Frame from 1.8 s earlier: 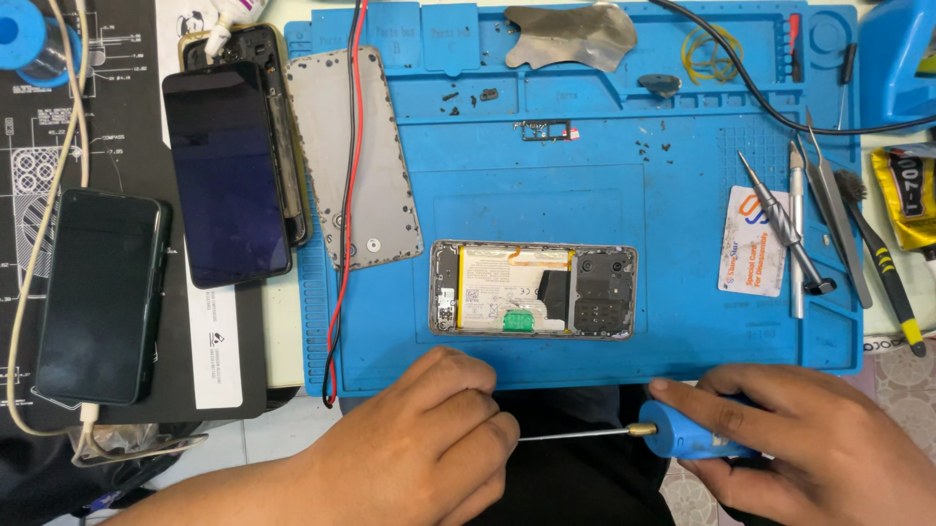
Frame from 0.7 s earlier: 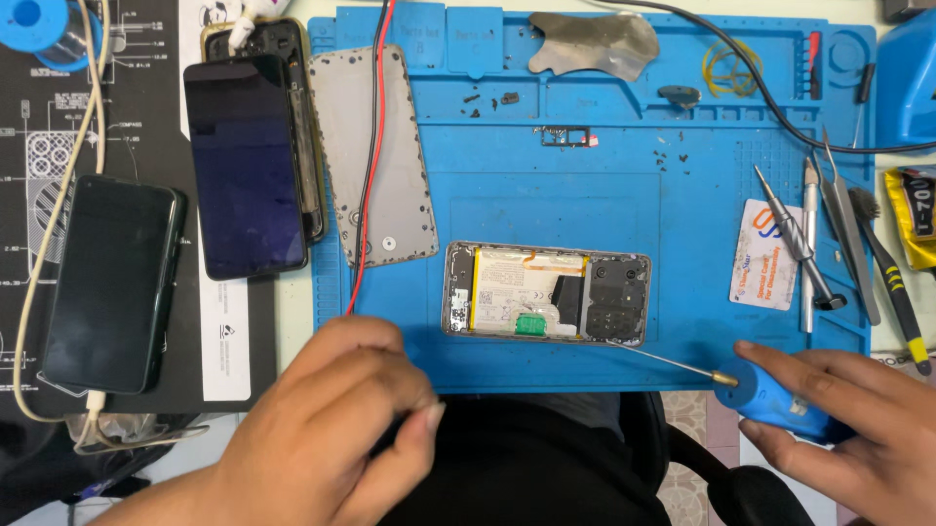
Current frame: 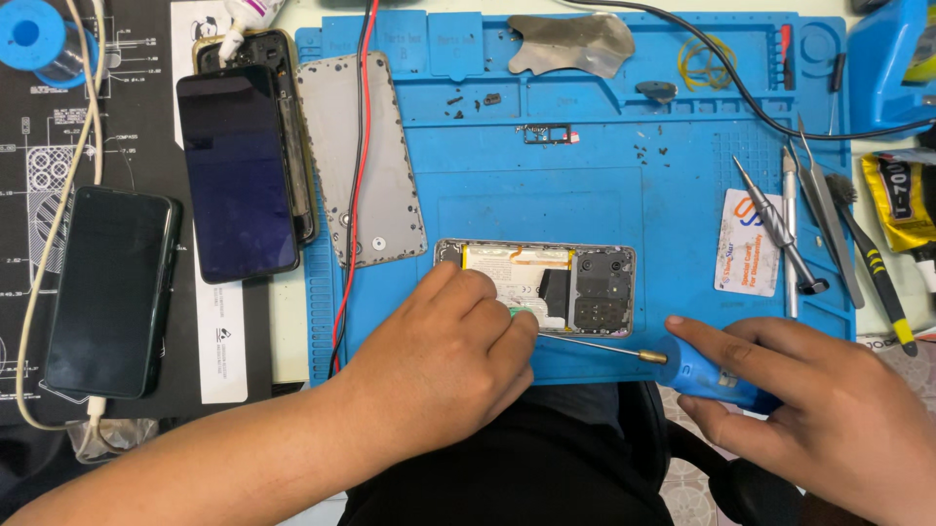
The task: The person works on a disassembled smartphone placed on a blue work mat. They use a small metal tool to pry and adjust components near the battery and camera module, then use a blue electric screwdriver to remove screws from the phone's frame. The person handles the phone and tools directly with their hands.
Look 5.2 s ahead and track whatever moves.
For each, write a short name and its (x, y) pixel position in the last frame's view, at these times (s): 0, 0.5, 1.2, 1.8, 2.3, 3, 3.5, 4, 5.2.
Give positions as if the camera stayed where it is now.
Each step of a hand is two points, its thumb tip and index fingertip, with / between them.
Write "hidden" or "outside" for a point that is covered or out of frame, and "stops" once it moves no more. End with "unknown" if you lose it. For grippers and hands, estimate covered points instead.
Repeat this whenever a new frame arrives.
blue electric screwdriver: (702, 374) (680, 394) (785, 366) (733, 369) (698, 363) (806, 346) (787, 346) (787, 344) (735, 319)
left hand: (519, 372)/(522, 329) (509, 374)/(497, 342) (308, 138)/(303, 134) (536, 322)/(558, 267) (520, 330)/(491, 323) (390, 202)/(386, 188) (425, 93)/(436, 91) (445, 96)/(438, 85) (515, 358)/(455, 252)
right hand: (690, 413)/(676, 320) (676, 440)/(649, 358) (736, 387)/(754, 305) (711, 410)/(718, 316) (682, 401)/(684, 308) (771, 368)/(814, 289) (753, 370)/(792, 291) (755, 369)/(792, 292) (706, 346)/(728, 288)

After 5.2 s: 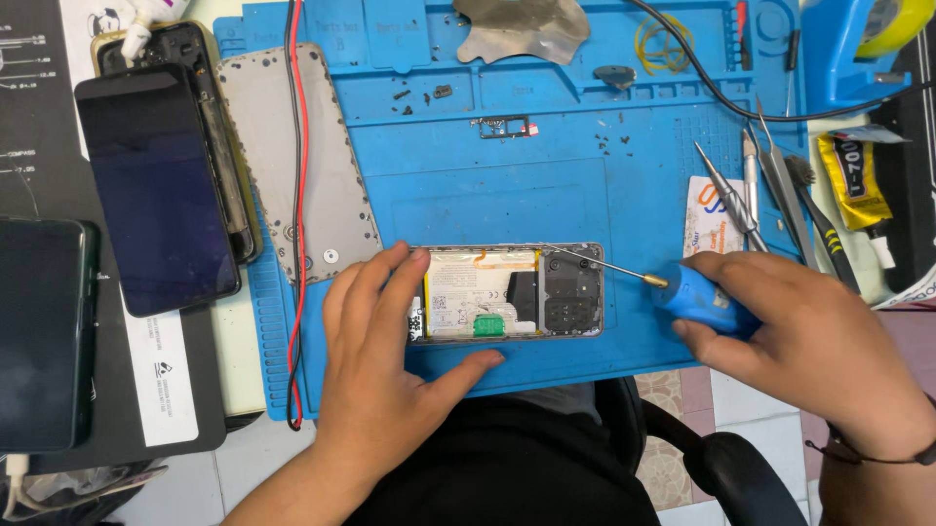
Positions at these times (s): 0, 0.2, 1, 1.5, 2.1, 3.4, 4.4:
blue electric screwdriver: (702, 300) (694, 289) (684, 288) (680, 290) (687, 289) (682, 289) (676, 326)
right hand: (676, 329)/(694, 269) (676, 317)/(677, 259) (674, 320)/(671, 252) (668, 322)/(666, 253) (677, 319)/(674, 255) (669, 318)/(669, 251) (658, 359)/(671, 284)

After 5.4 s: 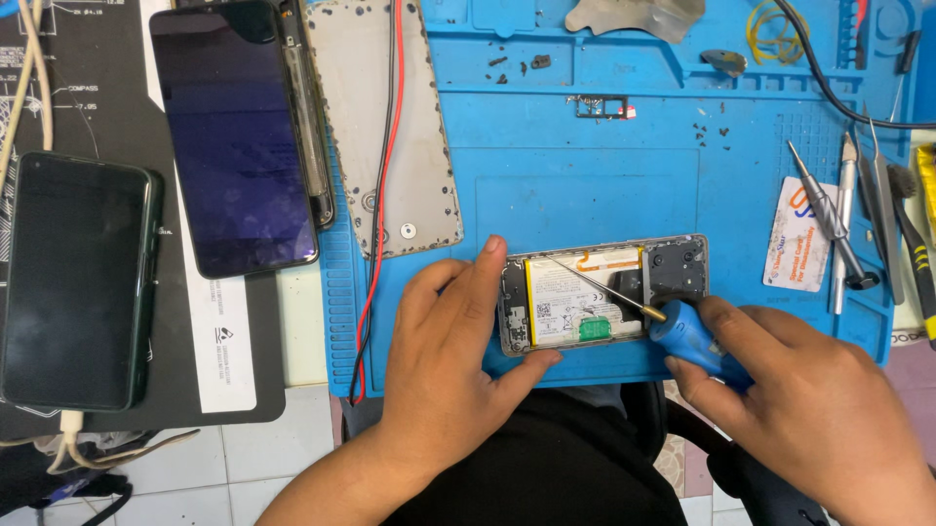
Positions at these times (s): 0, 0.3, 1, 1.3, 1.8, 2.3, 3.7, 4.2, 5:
blue electric screwdriver: (695, 343) (701, 345) (687, 346) (701, 346) (686, 341) (694, 340) (669, 334) stops
left hand: (549, 355)/(492, 236) (549, 355)/(495, 239) (550, 356)/(496, 240) (550, 356)/(496, 240) (550, 356)/(495, 239) (552, 356)/(496, 239) (555, 357)/(459, 229) stops
right hand: (683, 372)/(709, 303) (690, 374)/(715, 305) (680, 379)/(702, 310) (689, 376)/(717, 307) (678, 376)/(703, 304) (679, 368)/(708, 301) (663, 370)/(684, 298) stops

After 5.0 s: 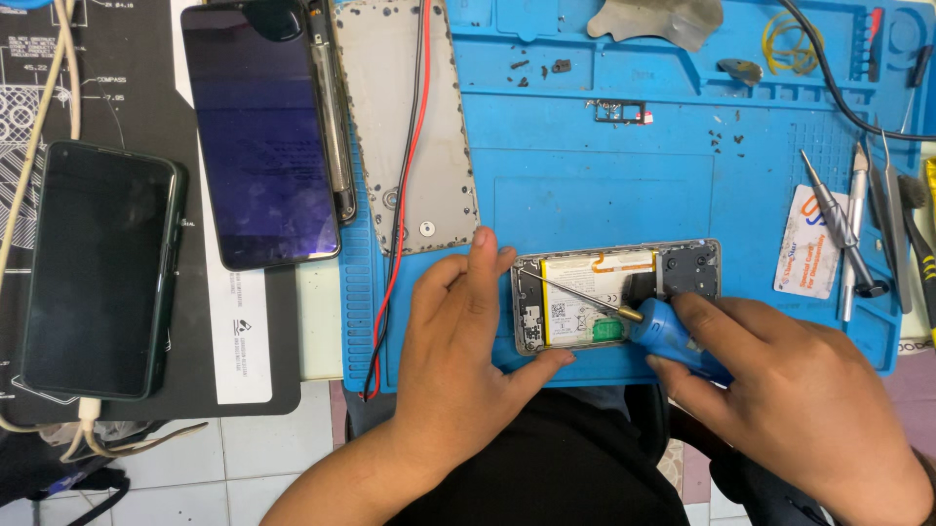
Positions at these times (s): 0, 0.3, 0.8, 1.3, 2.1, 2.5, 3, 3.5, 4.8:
blue electric screwdriver: (674, 338) (675, 336) (643, 399) (569, 452) (546, 454) (543, 455) (553, 468) (548, 462) (556, 472)
left hand: (562, 356)/(480, 226) (564, 356)/(480, 228) (532, 360)/(494, 226) (527, 361)/(499, 225) (517, 360)/(484, 219) (518, 360)/(484, 222) (517, 361)/(488, 223) (521, 363)/(488, 225) (551, 381)/(501, 240)
right hand: (669, 372)/(692, 303) (670, 372)/(693, 307) (634, 426)/(668, 390) (554, 445)/(566, 404) (534, 440)/(529, 409) (533, 432)/(522, 404) (539, 456)/(536, 429) (535, 452)/(543, 446) (548, 456)/(541, 439)

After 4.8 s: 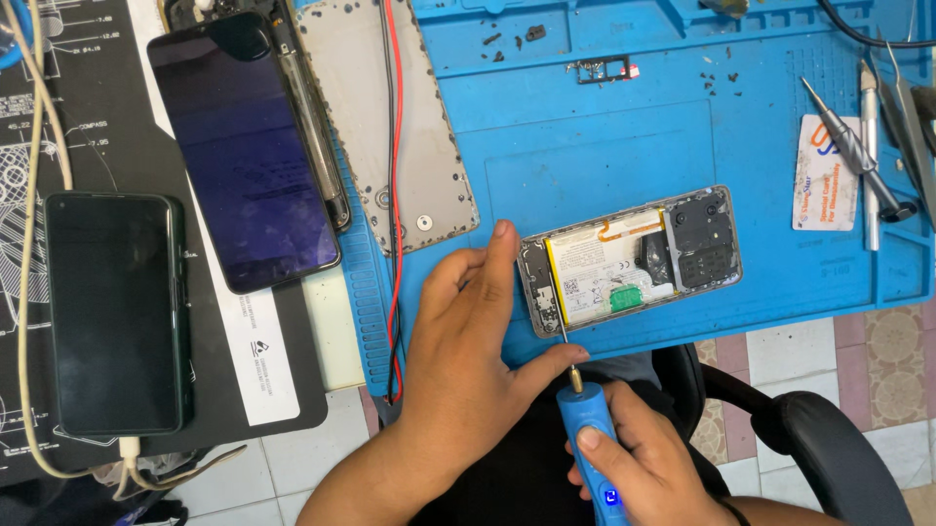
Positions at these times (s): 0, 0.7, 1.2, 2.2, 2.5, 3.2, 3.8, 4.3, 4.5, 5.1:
blue electric screwdriver: (595, 446) (591, 449) (595, 446) (624, 446) (616, 449) (610, 450) stops
left hand: (576, 355)/(503, 222) (580, 362)/(509, 228) (583, 357)/(511, 229) (576, 361)/(508, 235) (576, 358)/(507, 233) (581, 358)/(509, 231) (580, 359)/(512, 236) (564, 378)/(526, 246) (562, 375)/(525, 244) (561, 373)/(523, 239)
right hand: (584, 431)/(575, 414) (580, 439)/(575, 413) (588, 433)/(577, 416) (611, 445)/(607, 425) (603, 449)/(600, 427) (594, 454)/(594, 432) (602, 465)/(594, 417) (600, 471)/(588, 425) stops

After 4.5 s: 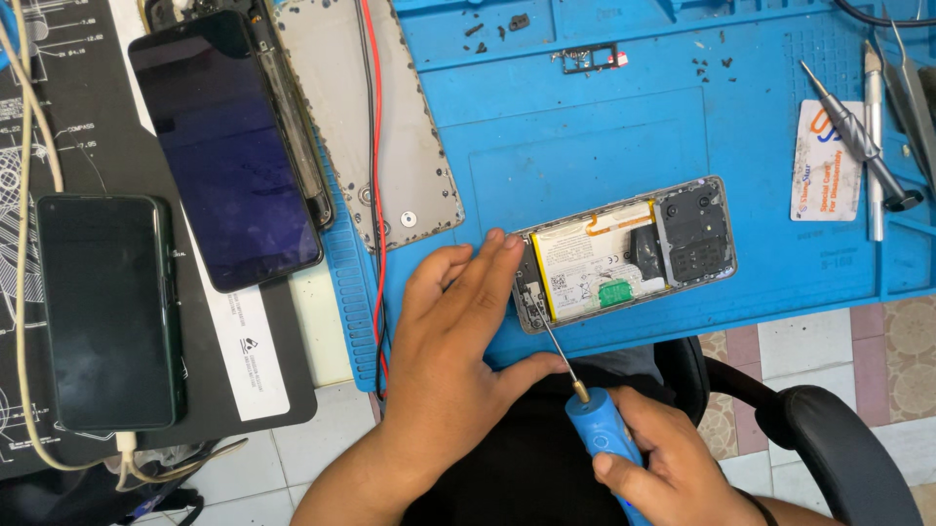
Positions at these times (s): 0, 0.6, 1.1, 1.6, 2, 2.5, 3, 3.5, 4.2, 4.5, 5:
blue electric screwdriver: (610, 446) (608, 445) (611, 443) (612, 445) (610, 442) (618, 434) (642, 433) (662, 457) (679, 418) (679, 415) (685, 408)
left hand: (557, 369)/(517, 238) (557, 368)/(514, 233) (558, 365)/(519, 232) (556, 362)/(517, 233) (555, 357)/(509, 231) (552, 351)/(502, 241) (541, 335)/(514, 260) (540, 337)/(535, 287) (536, 332)/(521, 286) (534, 338)/(532, 296) (535, 379)/(498, 363)
right hand: (602, 465)/(588, 420) (600, 462)/(587, 423) (598, 458)/(590, 424) (599, 458)/(589, 425) (596, 456)/(589, 420) (607, 448)/(596, 410) (637, 456)/(617, 397) (659, 484)/(630, 434) (677, 446)/(645, 387) (676, 443)/(644, 384) (678, 439)/(643, 380)

